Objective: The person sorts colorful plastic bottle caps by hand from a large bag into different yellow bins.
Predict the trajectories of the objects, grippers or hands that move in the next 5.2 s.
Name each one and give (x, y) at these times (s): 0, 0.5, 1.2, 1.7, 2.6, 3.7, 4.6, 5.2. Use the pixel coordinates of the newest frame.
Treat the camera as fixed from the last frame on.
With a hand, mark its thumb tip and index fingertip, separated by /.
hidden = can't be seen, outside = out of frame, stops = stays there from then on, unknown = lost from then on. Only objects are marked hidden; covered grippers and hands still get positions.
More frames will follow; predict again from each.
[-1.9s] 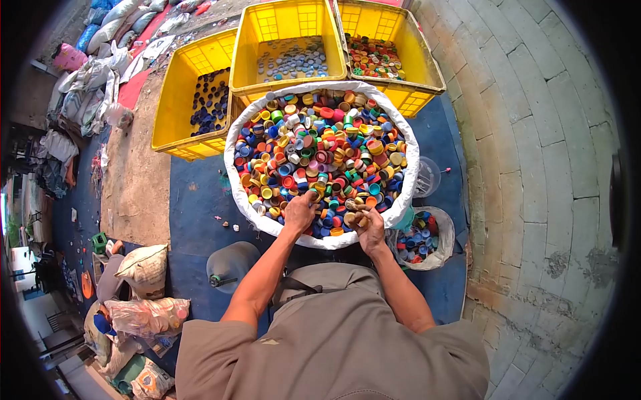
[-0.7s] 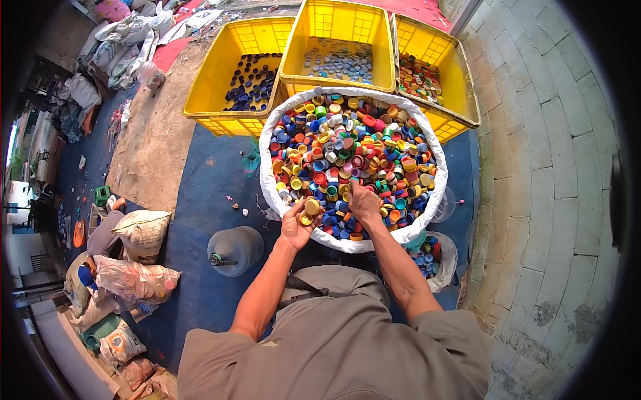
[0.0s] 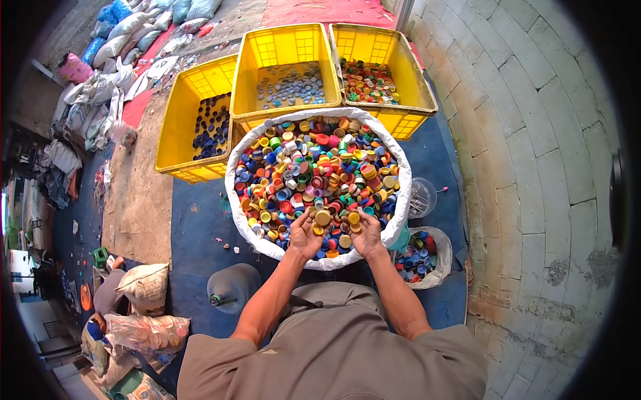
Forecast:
handful of gold bottle caps: (320, 220) (376, 97) hidden hidden hidden hidden hidden hidden
handful of gold bottle caps: (355, 221) (399, 102) hidden hidden hidden hidden hidden hidden
handful of light blue bottle caps: hidden hidden hidden hidden hidden (347, 247) (325, 224) (310, 209)
left hand: (306, 209)/(321, 207) (349, 82)/(368, 98) (315, 229)/(315, 228) (318, 236)/(318, 236) (319, 236)/(318, 235) (281, 197)/(274, 197) (249, 249)/(256, 255) (278, 209)/(269, 206)
right hand: (361, 212)/(353, 209) (423, 124)/(409, 110) (368, 232)/(372, 220) (367, 214)/(361, 198) (363, 218)/(367, 197) (351, 248)/(347, 235) (283, 196)/(283, 187) (312, 209)/(314, 203)

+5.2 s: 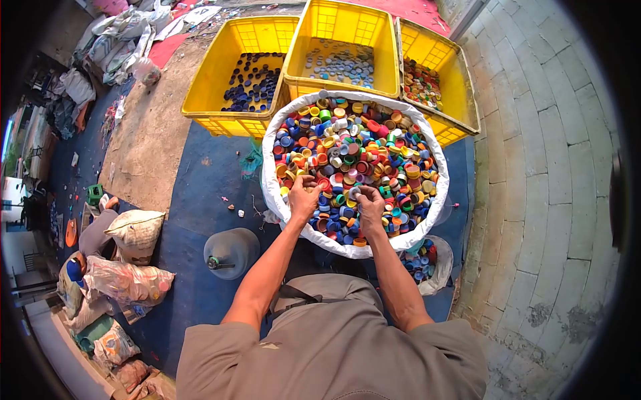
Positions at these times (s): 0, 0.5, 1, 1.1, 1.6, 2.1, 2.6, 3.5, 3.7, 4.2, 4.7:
handful of light blue bottle caps: hidden hidden hidden (334, 200) (328, 214) (357, 68) hidden hidden hidden hidden hidden
handful of light blue bottle caps: (355, 193) (372, 239) (378, 231) (376, 227) (364, 223) (395, 86) hidden hidden hidden hidden hidden
left hand: (323, 185)/(313, 179) (336, 173)/(323, 162) (346, 179)/(345, 175) (341, 181)/(347, 178) (320, 199)/(334, 197) (313, 59)/(348, 81) (300, 173)/(302, 175) (313, 228)/(308, 227) (311, 226)/(306, 224) (313, 225)/(309, 223) (322, 205)/(314, 194)
right hand: (357, 193)/(360, 188) (375, 237)/(374, 222) (382, 223)/(379, 215) (380, 218)/(375, 211) (372, 217)/(361, 208) (424, 116)/(410, 104) (382, 200)/(380, 188) (339, 210)/(348, 195) (333, 205)/(338, 188) (332, 205)/(336, 189) (376, 220)/(374, 207)

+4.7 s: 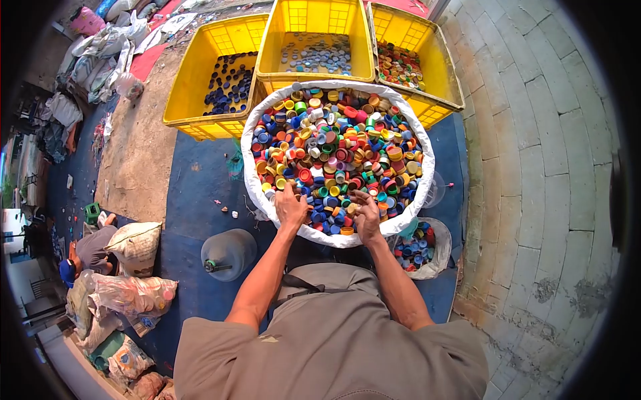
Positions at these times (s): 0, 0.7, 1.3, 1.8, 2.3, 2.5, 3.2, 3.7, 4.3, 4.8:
handful of gold bottle caps: hidden hidden hidden hidden (260, 223) (261, 232) (274, 199) hidden hidden (328, 198)
handful of gold bottle caps: (354, 209) (348, 219) (345, 224) (340, 225) (330, 210) (326, 204) (313, 185) (339, 214) (339, 210) (363, 207)
left hand: (304, 197)/(295, 186) (289, 190)/(286, 171) (288, 188)/(290, 168) (292, 188)/(285, 167) (254, 213)/(258, 213) (258, 219)/(260, 222) (287, 198)/(280, 194) (290, 189)/(290, 168) (296, 180)/(287, 169) (322, 184)/(337, 182)
right hand: (358, 206)/(356, 193) (350, 218)/(344, 207) (346, 221)/(340, 210) (339, 219)/(334, 210) (290, 190)/(291, 175) (284, 185)/(283, 169) (304, 184)/(310, 173) (346, 213)/(341, 202) (347, 208)/(338, 196) (372, 203)/(360, 192)

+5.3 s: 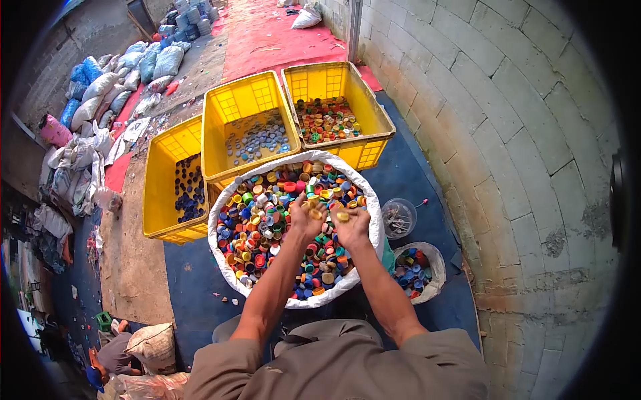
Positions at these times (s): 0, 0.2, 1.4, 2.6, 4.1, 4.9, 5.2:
handful of gold bottle caps: (314, 210) (322, 130) hidden hidden hidden hidden hidden
handful of gold bottle caps: (342, 214) (346, 130) hidden hidden hidden hidden hidden
handful of dark blue bottle caps: hidden hidden hidden hidden (260, 274) (257, 278) (250, 284)
handful of dark blue bottle caps: hidden hidden hidden hidden hidden (313, 281) (293, 281)
left hand: (301, 194)/(317, 199) (284, 124)/(306, 140) (277, 279)/(273, 276) (288, 289)/(279, 277) (271, 273)/(260, 269) (250, 263)/(258, 263) (242, 276)/(251, 274)
right hand: (351, 212)/(343, 208) (366, 151)/(350, 143) (315, 284)/(302, 272) (316, 268)/(316, 262) (295, 269)/(300, 255) (310, 270)/(303, 265) (294, 270)/(284, 268)

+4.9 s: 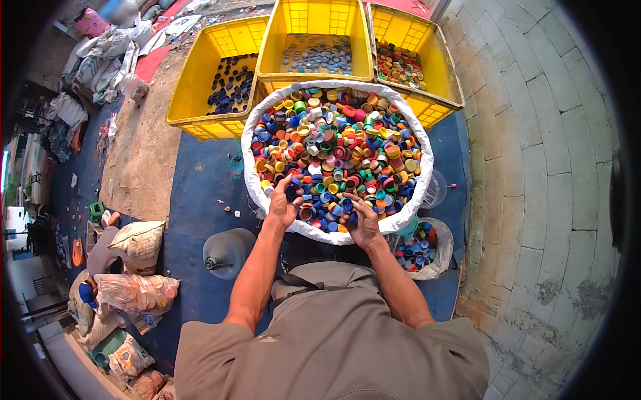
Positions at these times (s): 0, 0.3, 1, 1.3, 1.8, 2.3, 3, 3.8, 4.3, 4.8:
handful of dark blue bottle caps: (291, 193) (281, 198) (182, 89) hidden hidden hidden hidden hidden hidden hidden
handful of dark blue bottle caps: (352, 216) (331, 208) (197, 92) hidden hidden hidden hidden hidden hidden hidden
handful of gold bottle caps: hidden hidden hidden hidden hidden hidden (267, 193) (267, 219) (288, 208) hidden
handful of gold bottle caps: hidden hidden hidden hidden hidden hidden hidden hidden (336, 157) (366, 228)
left hand: (289, 174)/(298, 177) (274, 186)/(285, 186) (162, 107)/(194, 104) (206, 148)/(221, 148) (271, 182)/(254, 171) (275, 172)/(259, 155) (258, 188)/(268, 180) (264, 206)/(267, 206) (295, 194)/(295, 193) (331, 174)/(321, 165)
right hand: (355, 203)/(347, 195) (337, 198)/(325, 192) (221, 106)/(221, 103) (258, 163)/(257, 153) (333, 214)/(333, 200) (338, 216)/(338, 204) (315, 156)/(325, 143) (302, 138)/(304, 121) (331, 153)/(339, 143) (375, 212)/(368, 210)

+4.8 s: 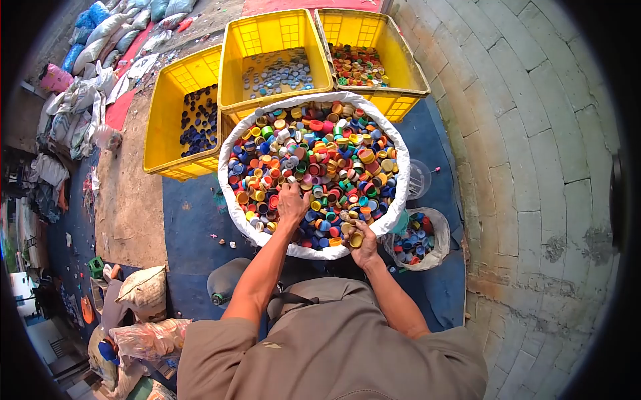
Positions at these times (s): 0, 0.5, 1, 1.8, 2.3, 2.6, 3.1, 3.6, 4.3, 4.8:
handful of gold bottle caps: hidden hidden hidden (292, 241) (305, 222) (325, 219) (340, 208) (360, 53) hidden hidden
handful of gold bottle caps: (355, 238) (364, 232) (371, 218) (368, 183) (365, 161) (366, 204) (367, 215) (382, 59) hidden hidden
left hand: (310, 193)/(298, 186) (316, 188)/(300, 184) (306, 192)/(304, 185) (279, 229)/(297, 226) (294, 211)/(307, 206) (319, 206)/(332, 202) (330, 190)/(344, 194) (306, 65)/(328, 83) (273, 223)/(275, 224) (270, 241)/(272, 242)
right hand: (359, 221)/(353, 221) (366, 217)/(361, 215) (368, 203)/(368, 200) (333, 163)/(336, 150) (357, 163)/(360, 155) (362, 199)/(359, 190) (373, 213)/(364, 203) (416, 107)/(406, 99) (332, 216)/(332, 210) (288, 203)/(305, 191)

